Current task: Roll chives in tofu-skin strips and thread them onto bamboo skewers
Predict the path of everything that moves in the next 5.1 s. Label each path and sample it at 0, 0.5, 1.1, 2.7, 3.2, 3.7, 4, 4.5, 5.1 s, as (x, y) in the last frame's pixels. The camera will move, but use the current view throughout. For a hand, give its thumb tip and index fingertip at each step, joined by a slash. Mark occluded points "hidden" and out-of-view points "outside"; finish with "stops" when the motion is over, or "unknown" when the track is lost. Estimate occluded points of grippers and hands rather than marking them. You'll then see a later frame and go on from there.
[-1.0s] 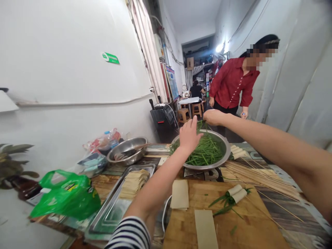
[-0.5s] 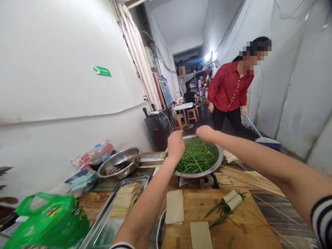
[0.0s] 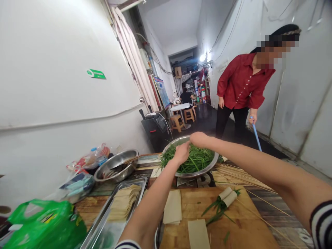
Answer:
small bunch of chives: hidden hidden hidden (189, 151) (184, 153) (185, 152) (175, 160) (183, 155) (185, 153)

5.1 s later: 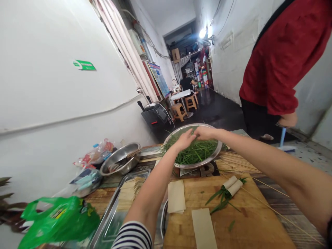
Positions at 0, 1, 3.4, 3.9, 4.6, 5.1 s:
right hand: (198, 141)/(197, 142) (198, 136)/(197, 136) (188, 134)/(189, 134) (190, 133)/(191, 136) (191, 129)/(191, 130) (190, 129)/(192, 131)

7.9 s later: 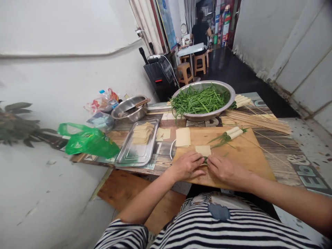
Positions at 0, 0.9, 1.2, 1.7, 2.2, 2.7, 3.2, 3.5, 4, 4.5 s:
left hand: (206, 171)/(207, 163) (201, 159)/(205, 154) (200, 161)/(206, 160) (204, 161)/(207, 161) (198, 163)/(204, 160) (205, 158)/(203, 160) (205, 157)/(203, 161) (204, 159)/(203, 158) (204, 156)/(201, 159) (202, 153)/(200, 156)
right hand: (212, 167)/(208, 167) (208, 156)/(210, 160) (208, 158)/(205, 159) (205, 158)/(204, 161) (201, 162)/(204, 163) (202, 156)/(206, 160) (205, 157)/(206, 163) (206, 155)/(206, 158) (207, 157)/(206, 161) (206, 155)/(205, 155)

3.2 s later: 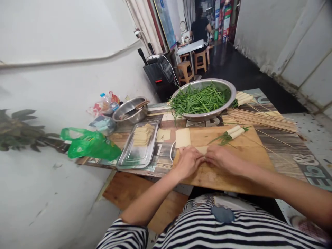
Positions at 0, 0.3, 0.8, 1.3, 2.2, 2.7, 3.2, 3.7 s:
tofu-skin strip: (202, 151) (201, 151) (202, 151) (203, 150) (203, 147) (206, 146) (205, 146) (205, 144)
bamboo skewer with chive rolls: (236, 132) (236, 132) (236, 132) (236, 132) (236, 132) (236, 132) (240, 132) (225, 162)
small bunch of chives: hidden hidden hidden hidden hidden (216, 142) (214, 144) (208, 141)
left hand: (206, 159)/(204, 162) (205, 161)/(204, 159) (205, 157)/(202, 160) (203, 154)/(201, 157) (203, 151)/(203, 149) (203, 149)/(203, 148) (202, 149)/(202, 149) (203, 147)/(202, 148)
right hand: (206, 158)/(207, 164) (207, 156)/(207, 159) (208, 158)/(207, 162) (207, 156)/(206, 156) (203, 148)/(208, 150) (245, 137)/(241, 138) (253, 136)/(249, 139) (240, 163)/(235, 167)

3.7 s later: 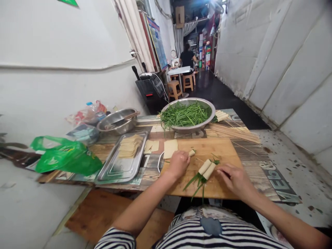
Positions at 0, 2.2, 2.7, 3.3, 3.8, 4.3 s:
tofu-skin strip: (191, 154) (190, 155) (214, 140) (217, 141) stops
bamboo skewer with chive rolls: (207, 169) (194, 160) (219, 143) (222, 145) stops
tofu-skin strip: hidden hidden hidden (170, 148) (170, 149) (177, 139)
left hand: (189, 157)/(188, 158) (193, 163)/(190, 161) (216, 149)/(212, 143) (184, 173)/(184, 182) (182, 178)/(182, 186) (176, 175)/(180, 177)
right hand: (219, 169)/(216, 173) (208, 166)/(203, 169) (231, 151)/(230, 155) (179, 156)/(178, 156) (176, 151)/(177, 156) (180, 138)/(179, 139)

